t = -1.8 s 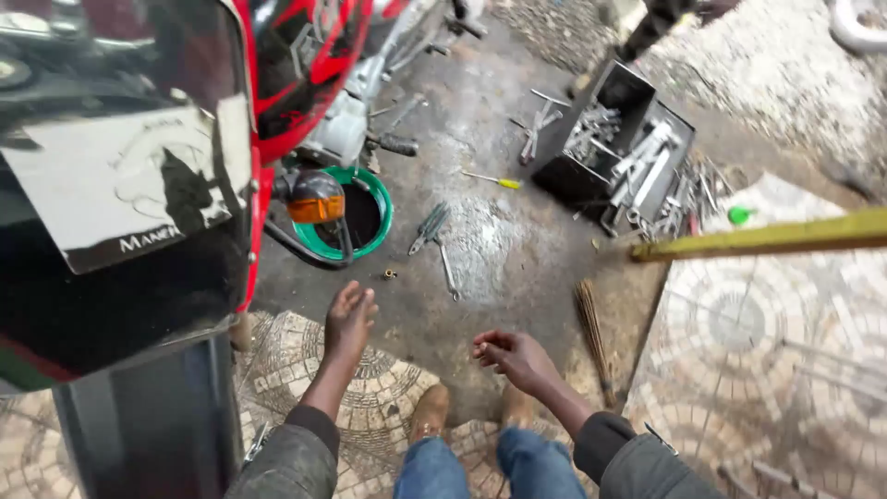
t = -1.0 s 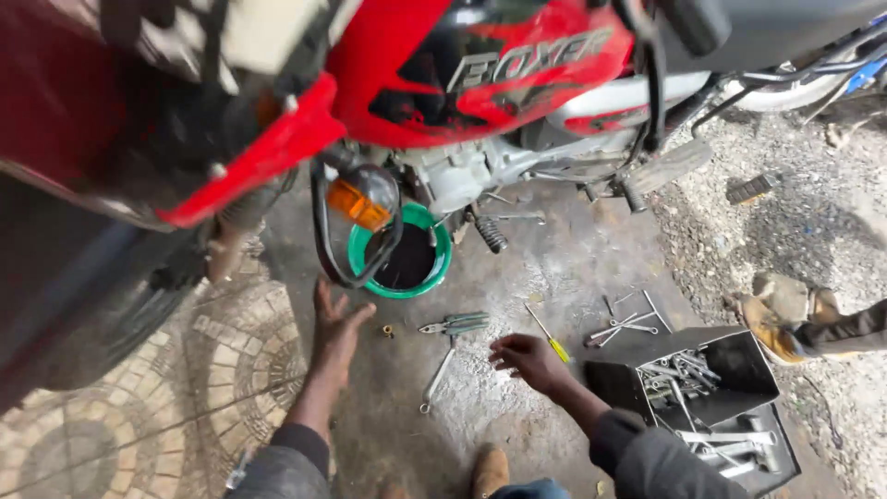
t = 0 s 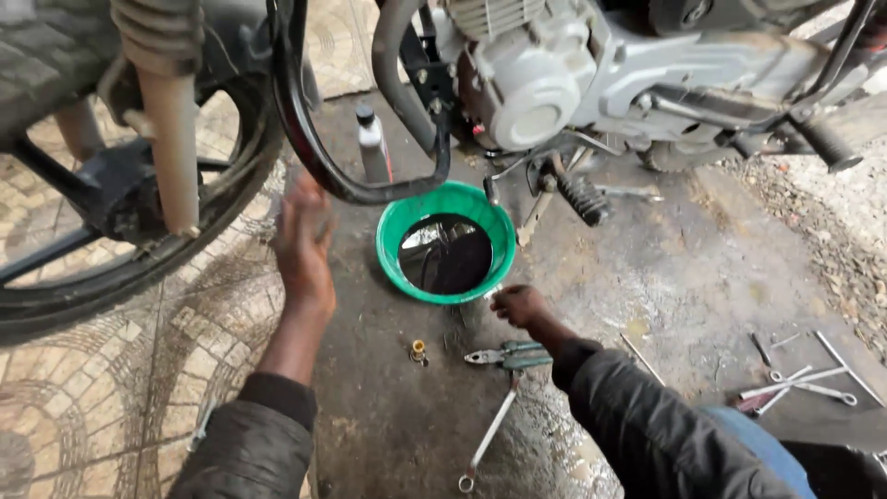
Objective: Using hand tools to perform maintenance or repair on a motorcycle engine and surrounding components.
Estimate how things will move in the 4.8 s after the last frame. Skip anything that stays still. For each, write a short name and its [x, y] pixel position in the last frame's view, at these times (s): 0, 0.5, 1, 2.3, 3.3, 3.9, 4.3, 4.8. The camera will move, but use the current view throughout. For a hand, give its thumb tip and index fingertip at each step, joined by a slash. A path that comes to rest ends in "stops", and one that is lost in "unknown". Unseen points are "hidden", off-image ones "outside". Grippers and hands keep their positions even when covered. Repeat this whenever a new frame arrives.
green plastic basin: [445, 244] [445, 244] [448, 244] [527, 280] [681, 326] stops
left hand: [313, 193]/[308, 181] [424, 307]/[407, 295] [426, 313]/[408, 304] [481, 304]/[458, 288] [588, 358]/[570, 336] [513, 310]/[508, 293] [433, 316]/[432, 297] [390, 357]/[402, 338]
right hand: [492, 295]/[494, 298] [490, 282]/[493, 293] [479, 277]/[483, 294] [570, 329]/[575, 338] [684, 380]/[681, 396] [556, 346]/[552, 359] [436, 355]/[429, 334] [422, 353]/[422, 339]

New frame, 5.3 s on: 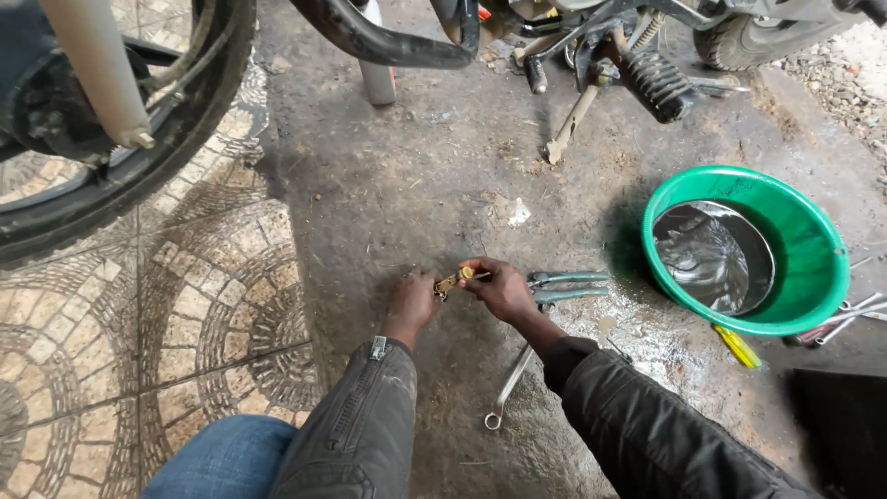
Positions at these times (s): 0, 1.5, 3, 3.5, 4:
small yellow oil strainer: [466, 274] [625, 203] [621, 150] [749, 62] outside
metal drain plug with spring: [442, 288] [546, 218] [584, 191] [716, 112] hidden
left hand: [440, 297]/[439, 284] [580, 240]/[553, 221] [608, 208]/[593, 169] [454, 3]/outside outside
right hand: [459, 285]/[460, 269] [622, 208]/[632, 195] [603, 166]/[594, 175] [728, 76]/[694, 93] outside

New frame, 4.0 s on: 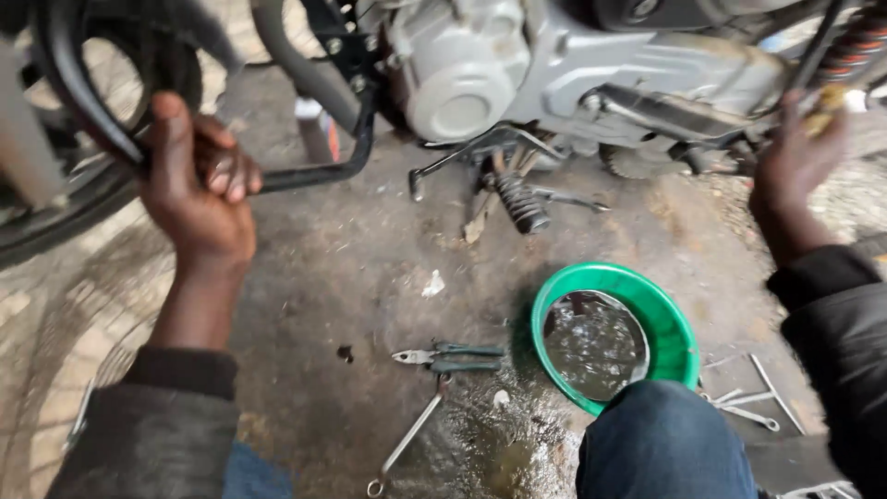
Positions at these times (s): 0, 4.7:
left hand: [165, 111]/[221, 149] outside

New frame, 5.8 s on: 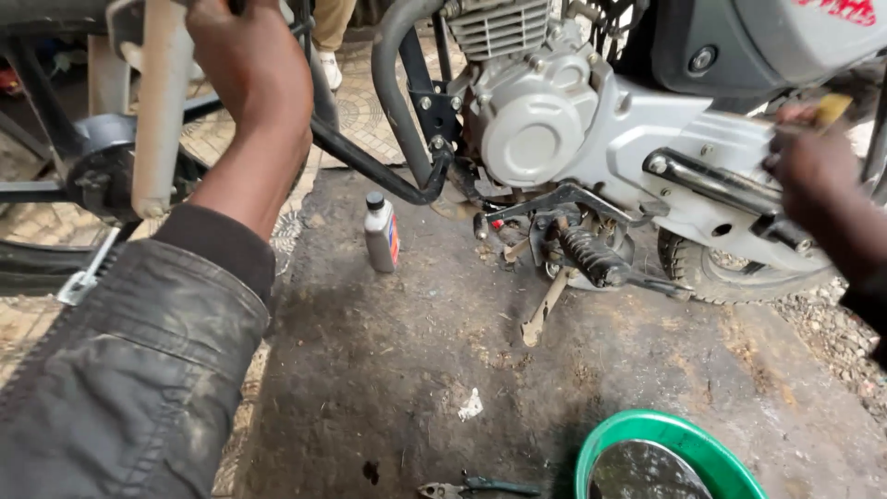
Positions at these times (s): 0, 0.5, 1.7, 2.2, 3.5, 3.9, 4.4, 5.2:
small yellow oil strainer: [830, 109] [594, 270] [502, 196] [501, 195] [508, 189] [521, 193] [516, 234] [530, 198]
metal drain plug with spring: hidden hidden hidden hidden [497, 227] [515, 233] hidden hidden
left hand: outside/[254, 15] outside outside outside outside outside outside outside
right hand: [786, 125]/[790, 115] [556, 277]/[543, 265] [509, 227]/[510, 214] [500, 229]/[508, 216] [511, 194]/[504, 199] [532, 216]/[532, 215] [531, 229]/[518, 225] [524, 205]/[532, 184]

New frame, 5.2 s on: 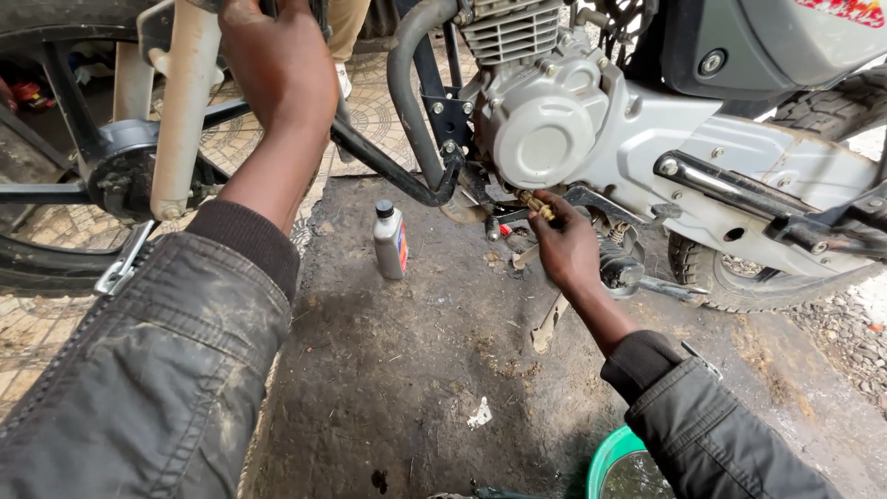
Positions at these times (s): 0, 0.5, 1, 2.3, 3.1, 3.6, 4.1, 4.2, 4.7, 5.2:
small yellow oil strainer: [536, 207] [526, 203] [522, 201] [516, 200] hidden hidden hidden hidden hidden hidden
left hand: [284, 4]/[290, 14] outside [277, 19]/[282, 16] outside outside outside outside outside outside outside
right hand: [530, 213]/[538, 192] [519, 212]/[534, 204] [520, 207]/[531, 200] [524, 200]/[514, 203] [509, 189]/[516, 189] [508, 190]/[518, 189] [536, 197]/[523, 194] [540, 202]/[530, 199] [518, 226]/[519, 222] [510, 196]/[510, 194]

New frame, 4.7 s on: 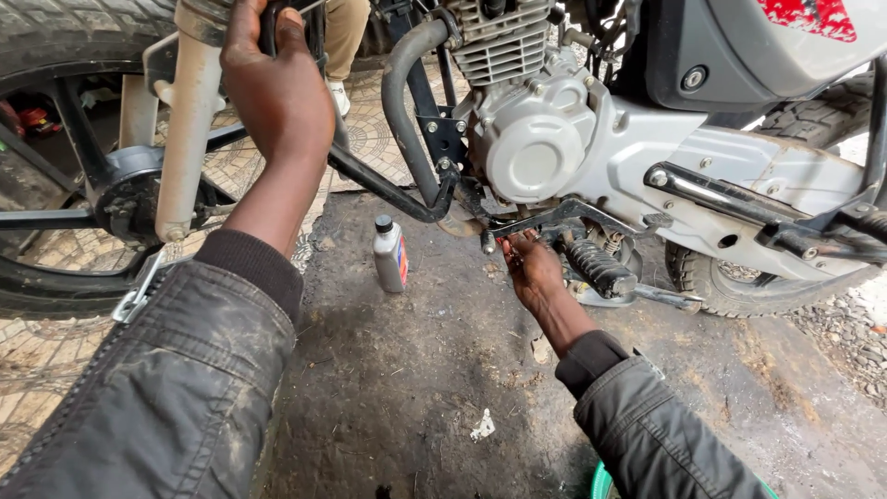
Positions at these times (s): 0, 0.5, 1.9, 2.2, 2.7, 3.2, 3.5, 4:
left hand: [286, 17]/outside [281, 26]/outside [283, 21]/outside [283, 22]/outside [285, 22]/outside [282, 23]/outside [281, 28]/[278, 2] [278, 29]/[284, 45]
right hand: [515, 240]/[516, 235] [507, 210]/[507, 208] [510, 205]/[506, 203] [507, 203]/[505, 206] [511, 207]/[511, 208] [504, 207]/[509, 211] stops

